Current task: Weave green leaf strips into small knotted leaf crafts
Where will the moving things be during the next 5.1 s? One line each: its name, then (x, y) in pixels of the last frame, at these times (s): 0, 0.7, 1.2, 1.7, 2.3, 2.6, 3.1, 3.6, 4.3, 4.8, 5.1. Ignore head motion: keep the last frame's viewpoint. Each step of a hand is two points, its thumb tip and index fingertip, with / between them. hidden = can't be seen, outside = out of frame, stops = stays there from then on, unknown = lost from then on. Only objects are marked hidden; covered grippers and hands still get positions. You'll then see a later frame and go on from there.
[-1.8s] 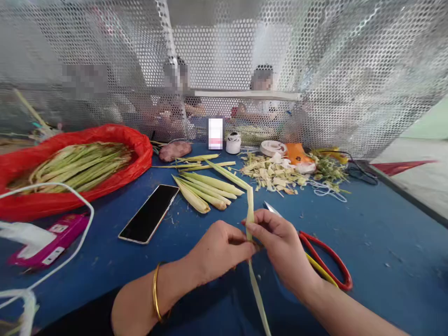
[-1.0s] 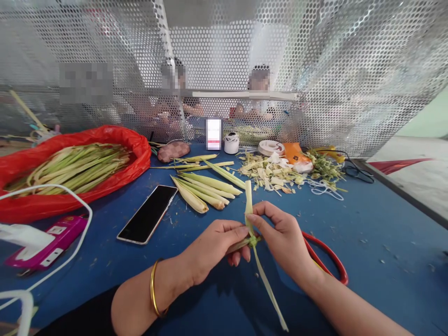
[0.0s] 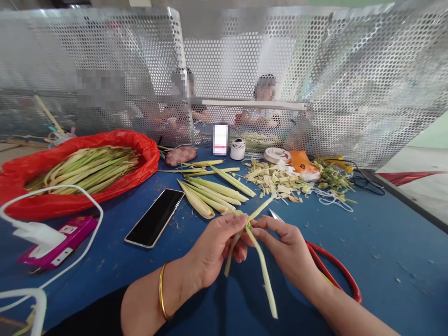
knotted green leaf strip craft: (247, 225) (242, 225) (248, 229) (250, 227) (254, 240) (253, 242) (248, 224) (248, 223) (245, 224) (253, 238) (253, 243)
left hand: (248, 213)/(250, 228) (254, 222)/(242, 232) (251, 225)/(256, 226) (243, 215)/(259, 220) (257, 234)/(260, 243) (255, 239)/(262, 245) (248, 224)/(256, 221) (252, 225)/(255, 219) (248, 224)/(250, 219) (256, 231)/(257, 247) (255, 244)/(255, 247)
right hand: (251, 226)/(250, 238) (252, 231)/(254, 246) (253, 225)/(252, 242) (263, 217)/(257, 216) (254, 223)/(253, 230) (255, 224)/(255, 231) (271, 212)/(270, 222) (248, 236)/(256, 257) (245, 245)/(254, 262) (256, 218)/(254, 231) (255, 224)/(257, 236)

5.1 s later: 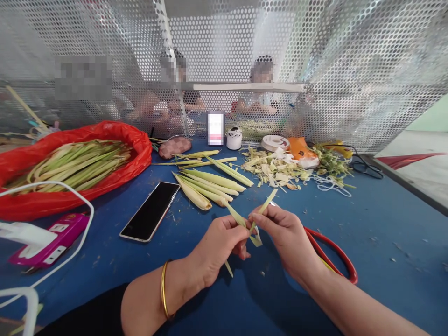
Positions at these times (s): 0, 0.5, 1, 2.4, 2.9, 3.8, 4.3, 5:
knotted green leaf strip craft: (251, 232) (252, 229) (242, 216) (239, 212) (232, 202) (249, 234) (235, 219) (232, 211)
left hand: (252, 234)/(252, 236) (254, 224)/(259, 233) (248, 213)/(248, 213) (242, 209)/(246, 223) (230, 191)/(238, 199) (259, 224)/(255, 247) (243, 202)/(248, 212) (230, 199)/(237, 199)
right hand: (252, 214)/(254, 226) (255, 204)/(254, 217) (245, 224)/(251, 239) (245, 217)/(242, 216) (255, 208)/(254, 214) (256, 228)/(252, 232) (249, 236)/(237, 232) (249, 232)/(238, 224)

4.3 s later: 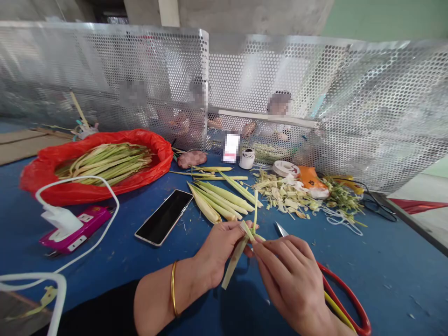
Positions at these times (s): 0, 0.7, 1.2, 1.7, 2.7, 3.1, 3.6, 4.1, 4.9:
knotted green leaf strip craft: (249, 236) (246, 228) (255, 241) (262, 241) (257, 239) (261, 243) (255, 235) stops
left hand: (259, 220)/(261, 232) (244, 216)/(250, 217) (263, 229)/(265, 240) (261, 238)/(271, 241) (260, 243)/(263, 246) (265, 254)/(266, 262) (262, 236)/(258, 245) (266, 241)/(259, 239) (256, 240)/(256, 237)
right hand: (261, 255)/(251, 249) (261, 251)/(252, 241) (259, 254)/(250, 257) (266, 228)/(270, 242) (268, 243)/(253, 242) (267, 235)/(267, 248) (274, 236)/(267, 235) (269, 239)/(267, 246) (268, 245)/(267, 256)

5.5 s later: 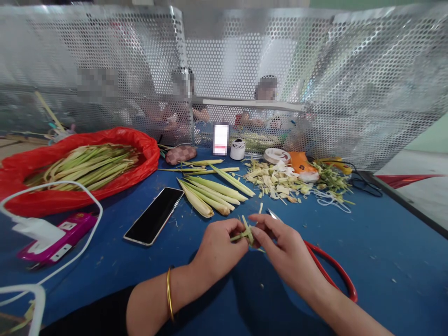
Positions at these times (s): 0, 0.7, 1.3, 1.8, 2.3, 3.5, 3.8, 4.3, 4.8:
knotted green leaf strip craft: (248, 233) (259, 248) (260, 245) (242, 219) (243, 218) (233, 216) (237, 219) (242, 224) (244, 231)
left hand: (245, 240)/(247, 245) (259, 254)/(256, 266) (269, 254)/(265, 261) (253, 221)/(246, 231) (255, 223)/(253, 218) (239, 210)/(240, 212) (244, 214)/(246, 218) (251, 220)/(245, 227) (254, 228)/(247, 234)
right hand: (254, 227)/(246, 221) (267, 214)/(268, 221) (266, 209)/(264, 211) (257, 223)/(262, 241) (240, 238)/(240, 248) (236, 258)/(236, 272) (254, 227)/(251, 227) (255, 229)/(254, 243) (256, 221)/(254, 232)

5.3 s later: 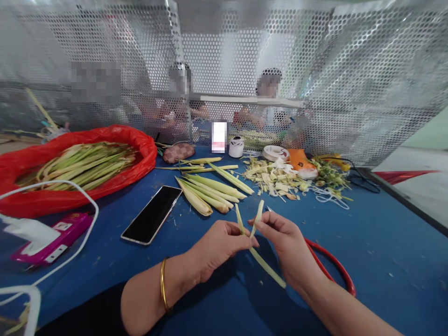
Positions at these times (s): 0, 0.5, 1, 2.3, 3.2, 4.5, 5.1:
knotted green leaf strip craft: (250, 237) (252, 249) (255, 251) (248, 224) (244, 219) (243, 222) (246, 226)
left hand: (257, 242)/(260, 248) (268, 253)/(259, 262) (262, 253)/(243, 266) (249, 218)/(256, 225) (249, 222)/(251, 214) (249, 215)/(246, 224) (254, 226)/(251, 228)
right hand: (253, 219)/(259, 231) (247, 230)/(249, 239) (254, 224)/(254, 232) (279, 207)/(275, 199) (239, 238)/(241, 255) (260, 231)/(260, 246) (255, 231)/(256, 247)

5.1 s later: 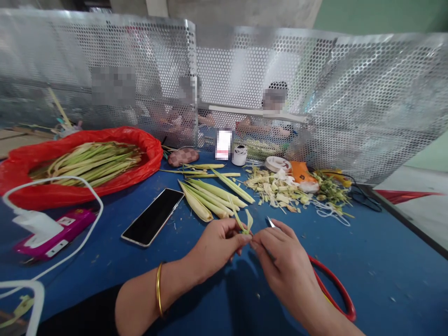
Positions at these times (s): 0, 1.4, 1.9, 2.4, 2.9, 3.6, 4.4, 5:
knotted green leaf strip craft: (247, 234) (253, 256) (250, 243) (250, 251) (250, 254) (241, 238) (253, 250) (248, 230)
left hand: (255, 235)/(251, 237) (261, 260)/(248, 279) (256, 232)/(253, 252) (264, 251)/(262, 264) (264, 252)/(261, 263) (250, 233)/(249, 234) (264, 252)/(262, 258) (247, 218)/(256, 224)
right hand: (256, 240)/(256, 257) (253, 236)/(255, 246) (253, 228)/(249, 240) (252, 234)/(253, 246) (255, 231)/(253, 240) (248, 244)/(261, 267) (253, 229)/(261, 245) (254, 230)/(252, 223)

